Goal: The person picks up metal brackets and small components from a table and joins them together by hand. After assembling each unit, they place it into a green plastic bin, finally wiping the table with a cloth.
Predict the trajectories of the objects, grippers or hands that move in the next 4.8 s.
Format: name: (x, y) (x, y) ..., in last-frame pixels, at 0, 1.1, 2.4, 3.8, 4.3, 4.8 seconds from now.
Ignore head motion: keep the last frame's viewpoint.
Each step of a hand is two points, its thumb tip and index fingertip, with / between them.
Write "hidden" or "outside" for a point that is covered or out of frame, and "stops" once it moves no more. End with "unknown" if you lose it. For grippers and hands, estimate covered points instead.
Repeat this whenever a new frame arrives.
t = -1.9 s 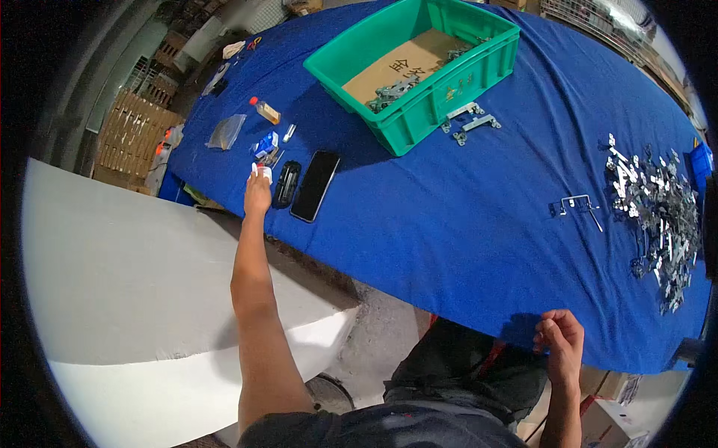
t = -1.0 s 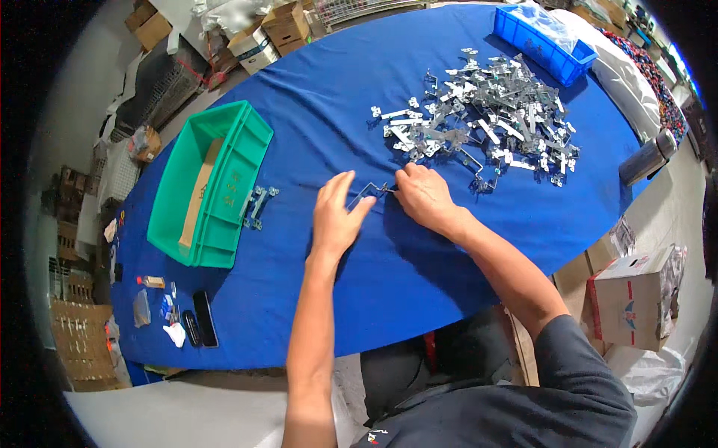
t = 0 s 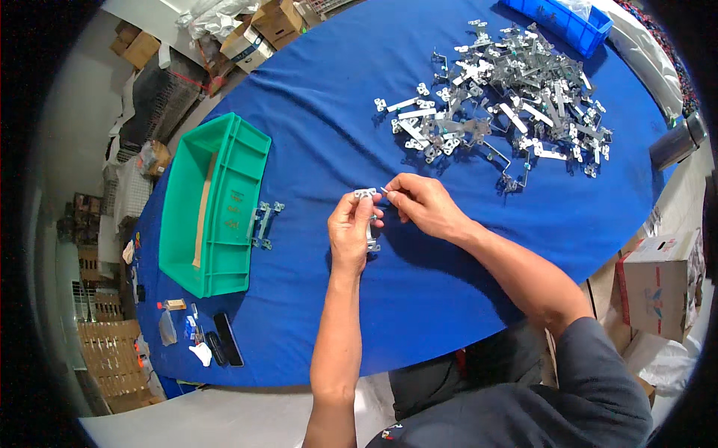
small thin metal pin: (384, 190) (381, 199) (381, 198) (385, 198) (380, 199) (385, 176)
left hand: (365, 196)/(373, 193) (372, 207)/(376, 198) (371, 203)/(376, 190) (383, 216)/(374, 194) (388, 219)/(381, 205) (379, 211)/(373, 200)

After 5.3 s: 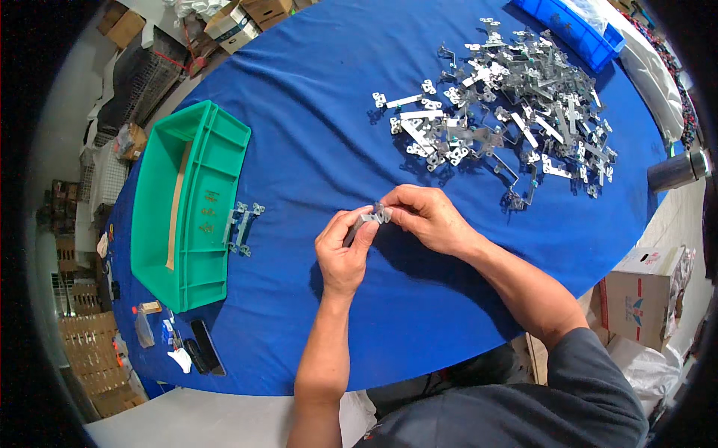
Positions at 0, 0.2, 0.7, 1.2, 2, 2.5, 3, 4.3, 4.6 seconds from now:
bent metal bracket: (361, 222) (364, 222) (374, 228) (356, 216) (369, 216) (381, 223) (368, 217) (353, 213) (353, 213)
left hand: (374, 220)/(368, 208) (379, 220)/(374, 209) (389, 228)/(382, 218) (369, 217)/(363, 206) (380, 216)/(372, 206) (391, 220)/(383, 214) (378, 215)/(371, 208) (358, 210)/(355, 203) (357, 211)/(355, 202)

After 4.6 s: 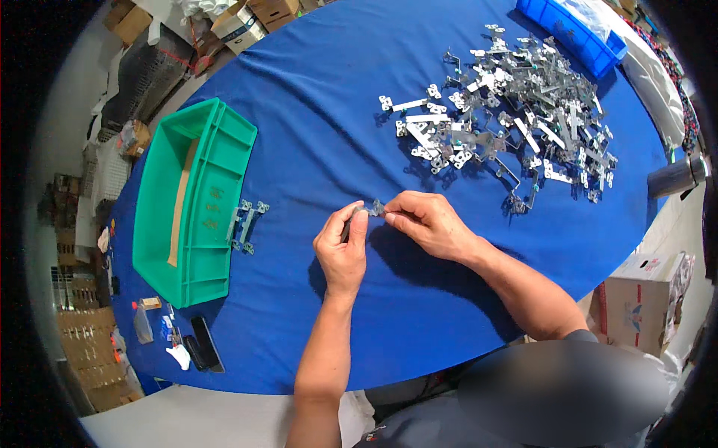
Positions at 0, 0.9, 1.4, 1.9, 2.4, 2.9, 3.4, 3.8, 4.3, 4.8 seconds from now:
bent metal bracket: (357, 214) (354, 218) (363, 220) (352, 214) (357, 217) (371, 219) (355, 215) stops
left hand: (361, 211)/(359, 203) (360, 213)/(356, 202) (370, 217)/(365, 205) (354, 212)/(352, 203) (363, 213)/(358, 203) (375, 218)/(369, 207) (358, 212)/(354, 202) stops
right hand: (389, 217)/(388, 212) (387, 217)/(389, 213) (389, 203)/(386, 199) (387, 217)/(386, 212) (388, 218)/(390, 212) (391, 205)/(389, 197) (388, 218)/(387, 214) (388, 216)/(389, 211) (392, 203)/(393, 201) (387, 216)/(388, 211)

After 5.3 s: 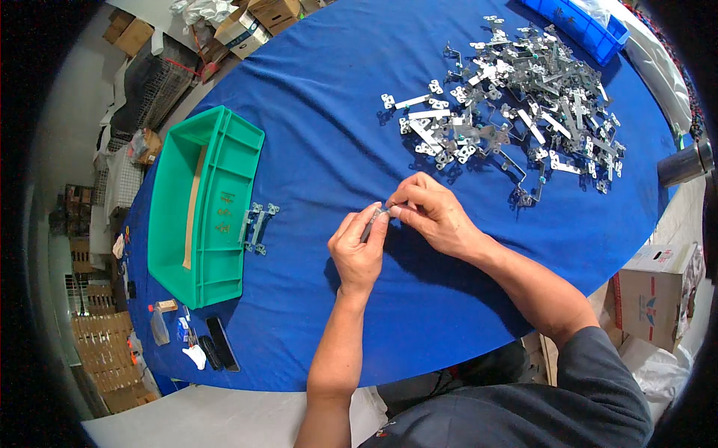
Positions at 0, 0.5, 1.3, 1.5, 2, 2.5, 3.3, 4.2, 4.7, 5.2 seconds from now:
bent metal bracket: (375, 217) (364, 213) (377, 214) (363, 212) (369, 213) (381, 217) (361, 224) (360, 215) (369, 216) (383, 221)
small thin metal pin: (388, 207) (388, 210) (395, 201) (392, 206) (392, 209) (401, 198) (382, 230) (387, 207) (393, 209) (393, 208)
left hand: (382, 214)/(377, 204) (367, 210)/(364, 201) (381, 213)/(377, 203) (368, 209)/(364, 200) (374, 210)/(369, 201) (385, 214)/(380, 200) (349, 209)/(357, 194) (356, 208)/(362, 198) (371, 213)/(371, 204) (387, 222)/(383, 211)
right hand: (396, 207)/(395, 203) (395, 215)/(392, 209) (399, 201)/(397, 194) (399, 206)/(398, 205) (396, 213)/(397, 208) (404, 203)/(404, 195) (390, 229)/(390, 224) (394, 214)/(393, 209) (398, 211)/(398, 208) (397, 205)/(392, 204)

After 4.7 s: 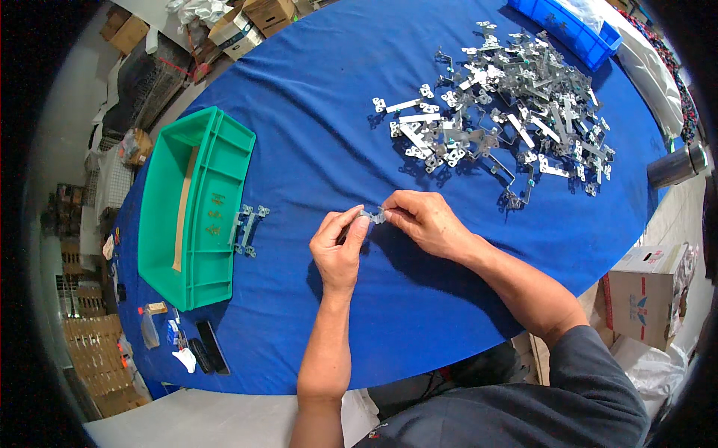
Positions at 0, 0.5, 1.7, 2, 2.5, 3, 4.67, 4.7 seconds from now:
bent metal bracket: (359, 218) (373, 224) (376, 224) (365, 220) (367, 220) (377, 223) (365, 219) (368, 219)
left hand: (361, 216)/(361, 207) (377, 224)/(373, 213) (380, 223)/(376, 213) (371, 220)/(366, 210) (372, 217)/(366, 208) (382, 220)/(375, 210) (368, 217)/(363, 208) (369, 217)/(364, 208)

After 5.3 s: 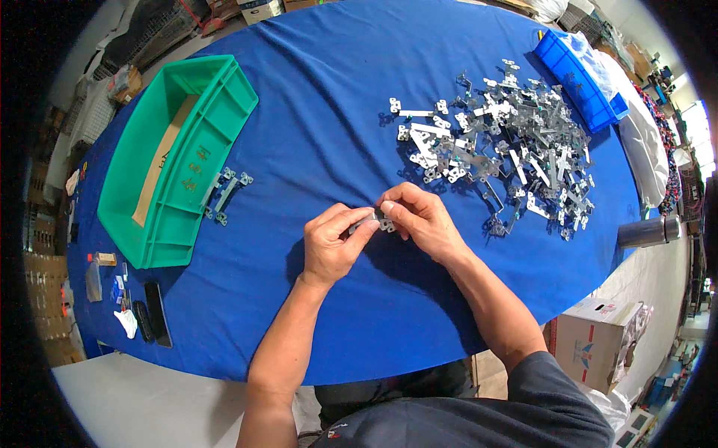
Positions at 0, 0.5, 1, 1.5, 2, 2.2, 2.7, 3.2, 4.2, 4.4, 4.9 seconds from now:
bent metal bracket: (368, 222) (355, 212) (356, 211) (357, 213) (366, 219) (365, 217) (359, 215) (369, 223) (352, 208) (354, 210) (347, 204)
small thin metal pin: (379, 208) (380, 209) (382, 207) (381, 208) (378, 208) (392, 188) (381, 207) (388, 188) (377, 208) stops
left hand: (373, 220)/(369, 208) (358, 211)/(356, 200) (357, 210)/(354, 200) (360, 211)/(357, 200) (372, 219)/(368, 208) (368, 217)/(366, 207) (364, 213)/(361, 202) (370, 219)/(368, 209) (355, 208)/(354, 199) (358, 210)/(356, 200) (348, 204)/(344, 197)
right hand: (387, 203)/(380, 208) (382, 211)/(379, 214) (383, 210)/(379, 213) (382, 213)/(378, 212) (384, 205)/(377, 205) (392, 196)/(385, 201) (384, 210)/(376, 207) (391, 196)/(384, 199) (378, 215)/(377, 207) stops

